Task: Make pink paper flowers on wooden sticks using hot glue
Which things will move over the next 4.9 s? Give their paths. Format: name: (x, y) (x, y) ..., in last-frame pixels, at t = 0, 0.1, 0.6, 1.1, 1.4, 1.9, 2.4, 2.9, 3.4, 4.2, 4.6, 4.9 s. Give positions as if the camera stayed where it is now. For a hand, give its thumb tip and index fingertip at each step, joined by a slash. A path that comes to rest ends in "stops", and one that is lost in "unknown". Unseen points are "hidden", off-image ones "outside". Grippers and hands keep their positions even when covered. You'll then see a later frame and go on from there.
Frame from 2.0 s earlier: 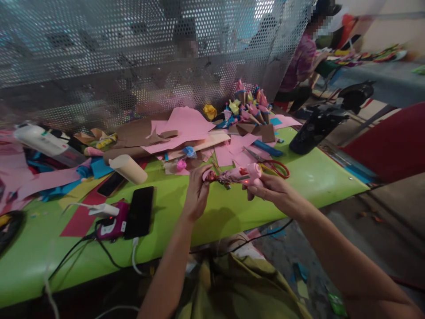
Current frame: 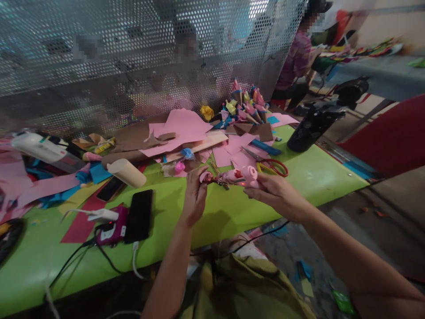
pink hot glue gun: (239, 175) (239, 176) (241, 176) (240, 174) (238, 178) (240, 178) (238, 180) (239, 179) (280, 158) (312, 165) (307, 166) (303, 167)
left hand: (206, 182)/(208, 169) (206, 182)/(208, 169) (207, 183)/(209, 169) (207, 182)/(210, 169) (207, 183)/(210, 169) (207, 183)/(210, 169) (206, 184)/(209, 169) (204, 183)/(207, 170) (196, 178)/(202, 168) (197, 179)/(207, 175) (202, 181)/(210, 170) (206, 181)/(211, 169)
right hand: (243, 188)/(252, 193) (242, 190)/(249, 194) (244, 189)/(253, 194) (243, 187)/(256, 191) (242, 191)/(254, 195) (242, 192)/(254, 197) (242, 194)/(253, 199) (243, 192)/(252, 197) (279, 168)/(276, 175) (310, 167)/(315, 170) (266, 168)/(264, 167) (214, 183)/(208, 185)

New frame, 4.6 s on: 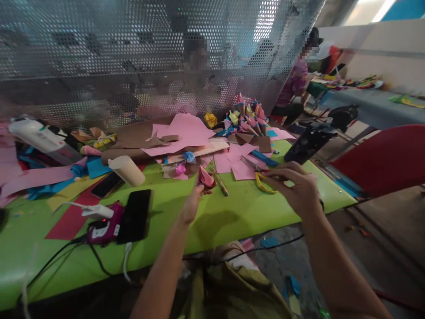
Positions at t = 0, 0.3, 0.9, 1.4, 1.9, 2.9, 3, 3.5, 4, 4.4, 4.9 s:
pink paper flower: (206, 179) (208, 179) (209, 179) (209, 180) (209, 181) (212, 184) stops
left hand: (204, 184)/(212, 174) (207, 185)/(213, 174) (208, 186)/(214, 174) (208, 186)/(214, 173) (208, 186)/(216, 176) stops
right hand: (267, 177)/(265, 176) (216, 187)/(210, 188) (215, 185)/(212, 188) (214, 185)/(211, 188) (217, 186)/(214, 189) (221, 192)/(217, 193) (219, 195)/(217, 192) (218, 194)/(220, 195) (216, 191)/(214, 193) (219, 189)/(218, 193) (220, 191)/(219, 195)

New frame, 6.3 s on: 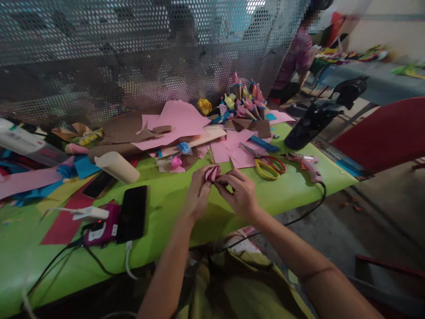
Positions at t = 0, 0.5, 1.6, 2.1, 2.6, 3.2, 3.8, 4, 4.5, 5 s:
left hand: (209, 181)/(214, 168) (208, 181)/(215, 168) (205, 177)/(209, 166) (218, 182)/(213, 166) stops
right hand: (217, 183)/(213, 184) (217, 185)/(215, 186) (232, 177)/(238, 179) (216, 184)/(216, 171) (227, 178)/(223, 175) (222, 178)/(219, 181) (222, 179)/(216, 180) (227, 179)/(220, 179) (224, 180)/(218, 180) (226, 181)/(221, 184)

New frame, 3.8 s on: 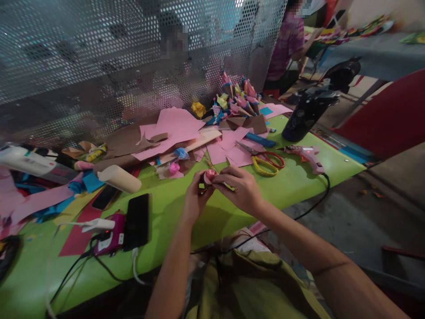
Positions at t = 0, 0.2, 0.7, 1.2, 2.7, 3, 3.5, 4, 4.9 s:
pink hot glue gun: (307, 154) (307, 154) (307, 154) (307, 154) (307, 154) (307, 156) (311, 159) (293, 165) (245, 181)
right hand: (215, 182)/(210, 183) (221, 182)/(213, 182) (218, 182)/(213, 183) (220, 183)/(216, 187) (250, 174)/(246, 173) (302, 162)/(306, 156) (312, 166)/(317, 161) unknown

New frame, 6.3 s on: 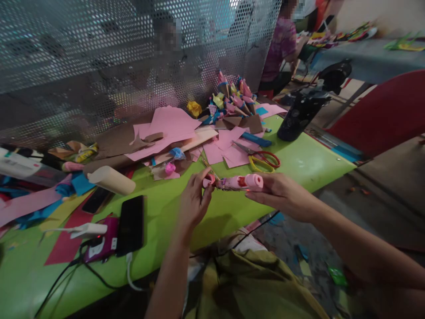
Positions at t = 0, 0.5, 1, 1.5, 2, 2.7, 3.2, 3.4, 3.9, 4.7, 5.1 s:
pink hot glue gun: (242, 183) (241, 183) (241, 186) (241, 187) (262, 170) (299, 153) (297, 156) stops
left hand: (210, 185)/(210, 169) (210, 185)/(210, 169) (210, 185)/(211, 169) (210, 185)/(210, 169) (207, 183)/(208, 169) (204, 182)/(206, 171) (203, 180)/(206, 171) (203, 181)/(207, 171) (205, 182)/(210, 170) (210, 185)/(210, 171) (208, 185)/(210, 174)
right hand: (243, 194)/(252, 197) (243, 194)/(253, 198) (243, 196)/(256, 200) (244, 197)/(256, 200) (262, 178)/(263, 182) (296, 154)/(300, 161) (257, 167)/(255, 169) (220, 183)/(216, 186) (213, 183)/(208, 186) (214, 186)/(211, 190) (215, 184)/(211, 188)

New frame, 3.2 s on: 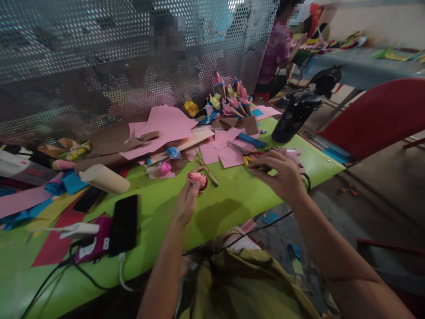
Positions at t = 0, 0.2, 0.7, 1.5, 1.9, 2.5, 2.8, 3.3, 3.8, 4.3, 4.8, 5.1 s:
pink paper flower: (198, 180) (199, 180) (200, 178) (200, 178) (201, 176) (202, 175) (202, 176) (204, 176) (203, 177) (205, 179) stops
left hand: (198, 180)/(202, 170) (198, 181)/(203, 171) (201, 181)/(206, 170) (205, 184)/(206, 170) (204, 185)/(205, 174) (202, 185)/(205, 173) (200, 187)/(207, 174) (203, 184)/(208, 174) (202, 186)/(206, 173) (202, 188)/(208, 172) stops
right hand: (252, 167)/(249, 169) (215, 183)/(211, 185) (208, 183)/(203, 185) (209, 185)/(205, 189) (210, 184)/(206, 187) (210, 184)/(207, 188) stops

